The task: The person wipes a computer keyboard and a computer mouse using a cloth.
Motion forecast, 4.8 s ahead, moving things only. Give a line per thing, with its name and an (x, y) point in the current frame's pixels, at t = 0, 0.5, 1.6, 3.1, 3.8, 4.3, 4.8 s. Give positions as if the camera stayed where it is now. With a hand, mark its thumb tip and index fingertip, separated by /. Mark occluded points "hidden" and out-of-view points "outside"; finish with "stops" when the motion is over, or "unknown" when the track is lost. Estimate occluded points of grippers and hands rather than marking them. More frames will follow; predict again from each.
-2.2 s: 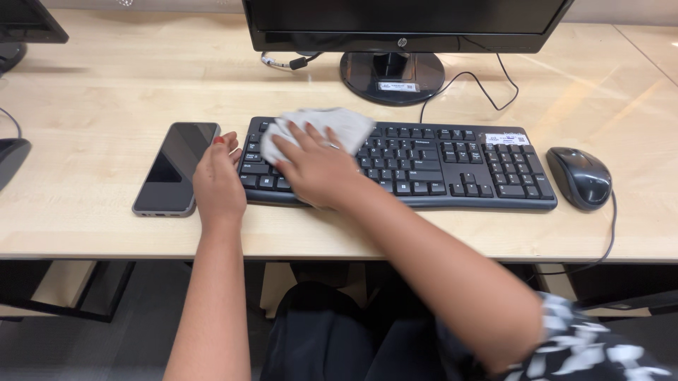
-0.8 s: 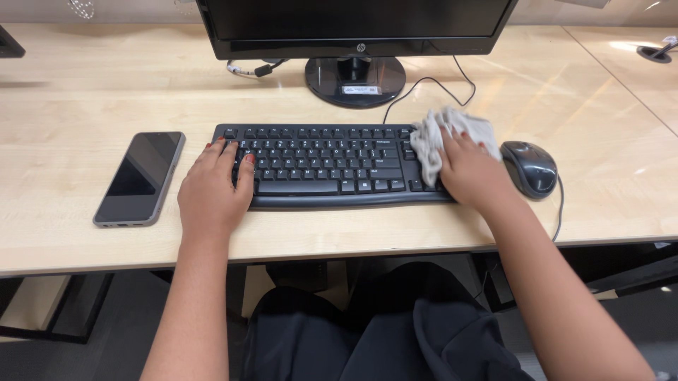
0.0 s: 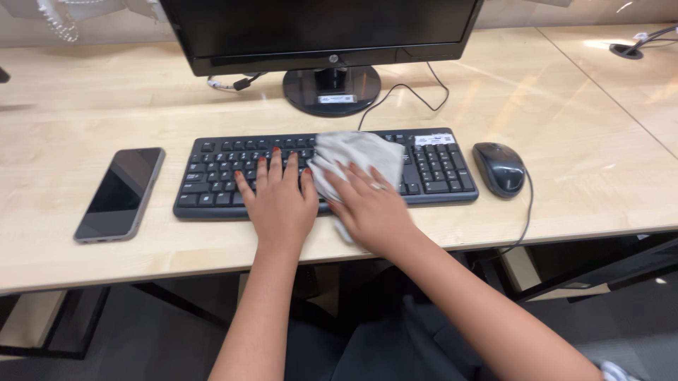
light grey cloth: (357, 169) (364, 176) (387, 176) (421, 159) (419, 161) (521, 153) (426, 142)
left hand: (305, 174)/(292, 157) (318, 178)/(313, 163) (312, 181)/(308, 170) (355, 218)/(319, 171) (353, 215)/(319, 172) (399, 217)/(388, 126) (399, 215)/(377, 135)
right hand: (332, 203)/(329, 169) (337, 214)/(333, 175) (388, 214)/(364, 181) (384, 166)/(406, 131) (380, 172)/(410, 141) (525, 166)/(531, 145) (397, 144)/(399, 126)

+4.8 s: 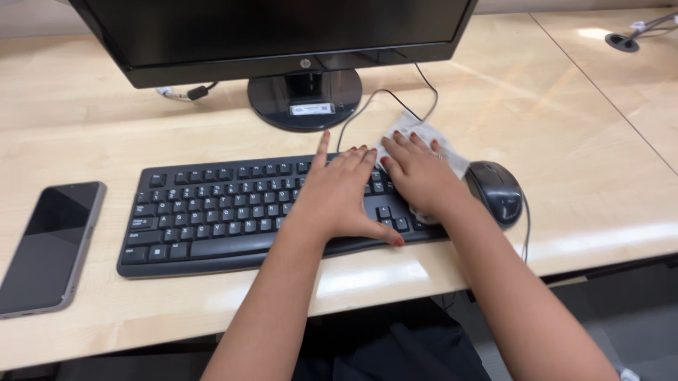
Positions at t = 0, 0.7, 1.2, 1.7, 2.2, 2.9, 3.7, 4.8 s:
light grey cloth: (422, 157) (428, 171) (436, 141) (462, 182) (454, 161) (398, 143) (436, 164) (448, 184)
left hand: (396, 254)/(366, 151) (361, 152)/(339, 165) (348, 153)/(336, 169) (338, 152)/(340, 166) stops
right hand: (389, 160)/(389, 136) (400, 180)/(409, 153) (403, 137)/(405, 128) (434, 192)/(451, 169) (428, 155)/(430, 135) (381, 146)/(373, 141) (417, 141)/(410, 135) (440, 172)/(452, 154)

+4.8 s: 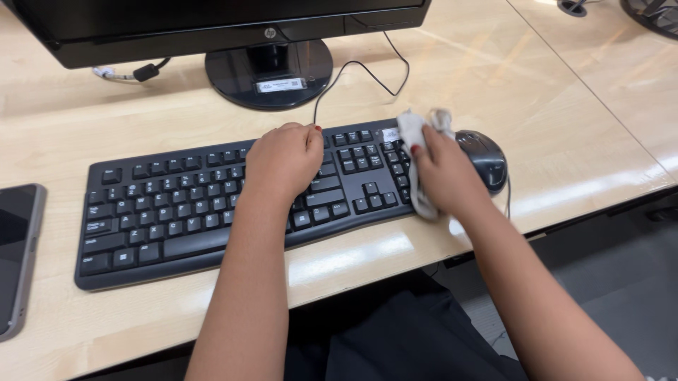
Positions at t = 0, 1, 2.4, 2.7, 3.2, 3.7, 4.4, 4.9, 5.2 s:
light grey cloth: (426, 157) (408, 179) (372, 165) (364, 154) (399, 138) (392, 142) (372, 116) (363, 118) (431, 117)
left hand: (314, 130)/(314, 144) (314, 120)/(306, 154) (105, 153)/(91, 155) (105, 152)/(92, 156) (136, 148)/(109, 156) (311, 128)/(306, 146) (307, 131)/(309, 143) (306, 131)/(309, 149) (303, 128)/(308, 155)
right hand: (418, 145)/(428, 126) (414, 238)/(385, 224) (345, 210)/(341, 178) (338, 187)/(335, 153) (358, 130)/(362, 115) (354, 172)/(361, 139) (338, 134)/(326, 117) (332, 151)/(322, 135) (416, 130)/(412, 112)

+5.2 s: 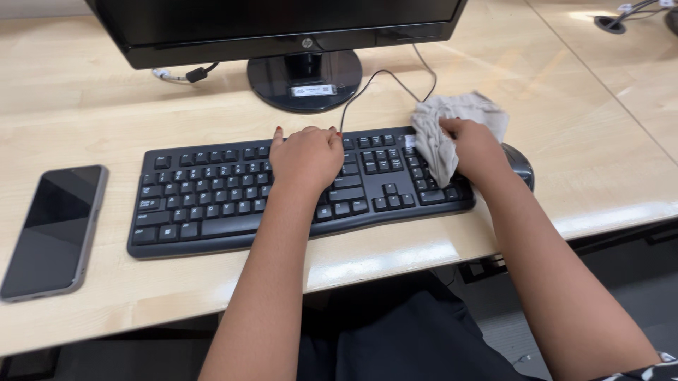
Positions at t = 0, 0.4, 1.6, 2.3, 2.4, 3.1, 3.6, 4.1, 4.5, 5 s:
light grey cloth: (453, 127) (399, 148) (383, 202) (411, 143) (414, 129) (412, 135) (420, 142) (417, 131) (401, 137) (422, 152)
right hand: (439, 138)/(436, 122) (405, 130)/(394, 131) (361, 205)/(371, 164) (383, 154)/(381, 130) (390, 133)/(388, 116) (384, 151)/(383, 128) (396, 152)/(397, 129) (394, 139)/(394, 119) (382, 147)/(378, 125) (397, 163)/(398, 140)

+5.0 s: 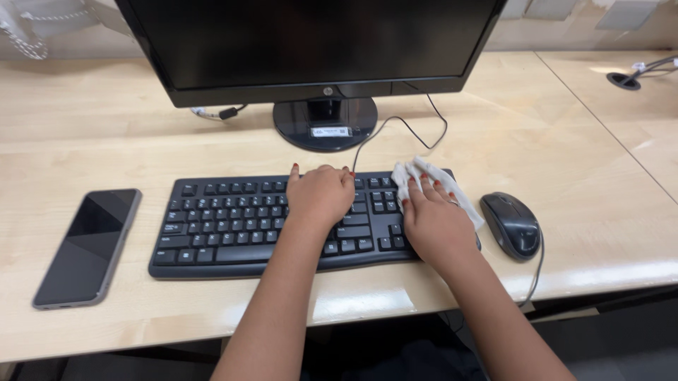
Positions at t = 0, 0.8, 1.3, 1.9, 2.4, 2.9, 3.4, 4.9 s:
light grey cloth: (434, 190) (426, 166) (422, 169) (420, 177) (492, 205) (467, 274) (437, 193) (430, 184)
left hand: (346, 172)/(348, 191) (347, 177)/(351, 188) (349, 173)/(349, 189) (347, 174)/(351, 186) (347, 173)/(349, 189) (350, 178)/(353, 179) (354, 174)/(352, 173) (353, 174)/(351, 185)
right hand: (410, 200)/(412, 178) (401, 169)/(402, 162) (399, 176)/(398, 162) (397, 188)/(401, 162) (516, 190)/(501, 182) (455, 289)/(450, 269) (428, 216)/(421, 200) (438, 208)/(406, 190)

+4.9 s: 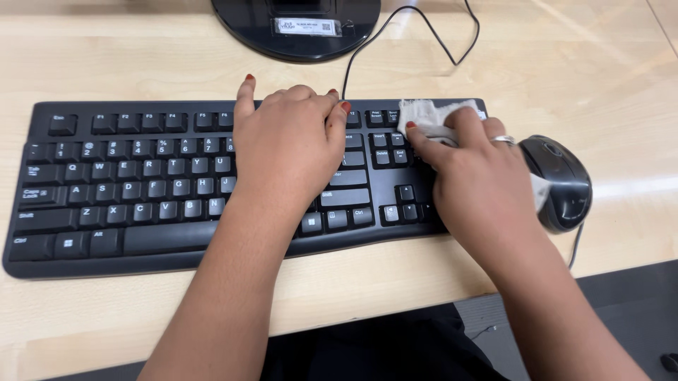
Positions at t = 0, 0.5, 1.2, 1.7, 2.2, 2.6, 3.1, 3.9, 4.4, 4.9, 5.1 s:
light grey cloth: (450, 127) (447, 149) (451, 142) (451, 153) (436, 126) (433, 130) (438, 152) (416, 126) (421, 150) (441, 162) (412, 150)
left hand: (334, 104)/(329, 120) (340, 106)/(331, 119) (339, 108)/(336, 106) (336, 107)/(333, 112) (338, 110)/(336, 103) (336, 108)/(334, 96) (336, 108)/(333, 106) (342, 108)/(339, 94) (340, 108)/(335, 100) (339, 108)/(338, 110) (342, 107)/(339, 104)
right hand: (457, 165)/(412, 132) (454, 185)/(414, 147) (444, 181)/(416, 138) (462, 182)/(431, 151) (432, 167)/(397, 130) (429, 173)/(397, 128) (445, 192)/(407, 152) (414, 174)/(377, 131) (418, 196)/(382, 148) (460, 196)/(413, 157) (435, 183)/(416, 129)

